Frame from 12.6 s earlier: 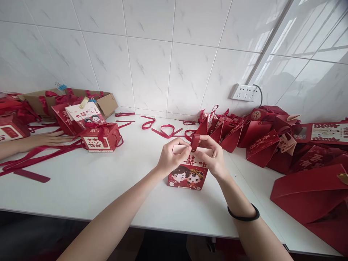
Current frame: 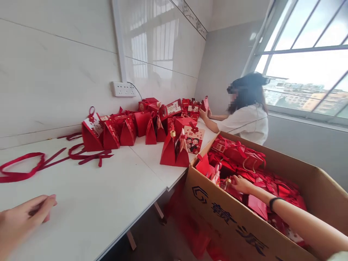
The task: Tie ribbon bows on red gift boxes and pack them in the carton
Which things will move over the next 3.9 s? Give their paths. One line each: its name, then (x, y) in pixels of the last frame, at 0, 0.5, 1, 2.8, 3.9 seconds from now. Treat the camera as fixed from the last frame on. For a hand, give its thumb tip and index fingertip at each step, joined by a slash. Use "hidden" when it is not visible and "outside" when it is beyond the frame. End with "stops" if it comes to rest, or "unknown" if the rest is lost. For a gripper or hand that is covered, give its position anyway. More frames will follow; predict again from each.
red gift box with ribbon bow and rope handle: hidden outside outside (45, 197) (48, 192)

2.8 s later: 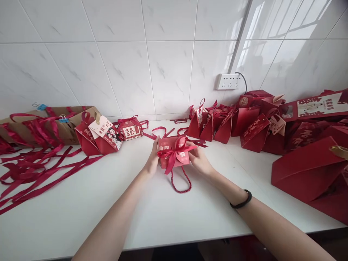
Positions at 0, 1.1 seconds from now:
right hand: (184, 152)/(180, 148) (193, 155)/(195, 153)

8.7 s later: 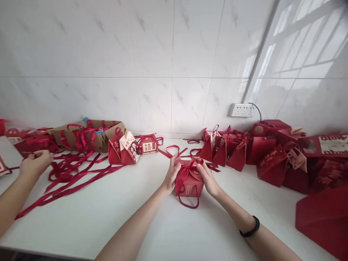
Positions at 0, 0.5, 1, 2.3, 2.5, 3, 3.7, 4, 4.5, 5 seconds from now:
red gift box with ribbon bow and rope handle: (189, 181) (188, 179) (185, 173) (187, 171) (184, 168) (186, 170) (187, 171) (186, 170) (186, 169) (187, 173)
left hand: (181, 161)/(179, 154) (189, 173)/(181, 159) (187, 166)/(178, 155) (190, 168)/(187, 163) (188, 166)/(179, 157) (192, 171)/(181, 156) (182, 159)/(181, 159) (177, 159)/(176, 158) (177, 159)/(175, 161) (183, 163)/(182, 160)
right hand: (197, 162)/(191, 159) (195, 165)/(200, 162) (194, 164)/(199, 172) (190, 181)/(201, 184) (191, 179)/(201, 185) (195, 164)/(199, 169) (195, 166)/(199, 168) (197, 167)/(199, 168) (197, 164)/(199, 166) (201, 162)/(200, 164)

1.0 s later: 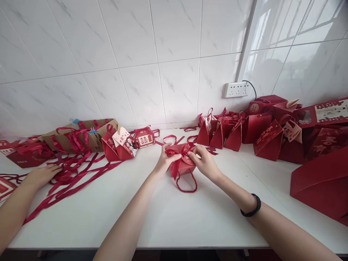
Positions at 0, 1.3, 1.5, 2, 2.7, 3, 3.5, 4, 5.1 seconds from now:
left hand: (181, 152)/(173, 144) (185, 154)/(182, 149) (183, 152)/(173, 145) (188, 157)/(176, 143) (176, 147)/(175, 146) (171, 146)/(171, 146) (171, 147)/(170, 149) (177, 150)/(177, 147) (170, 149)/(170, 154)
right hand: (188, 150)/(194, 157) (187, 167)/(198, 168) (187, 165)/(198, 169) (190, 150)/(194, 154) (190, 152)/(194, 153) (192, 152)/(194, 153) (192, 149)/(194, 151) (195, 147)/(195, 149) (192, 154)/(195, 156)

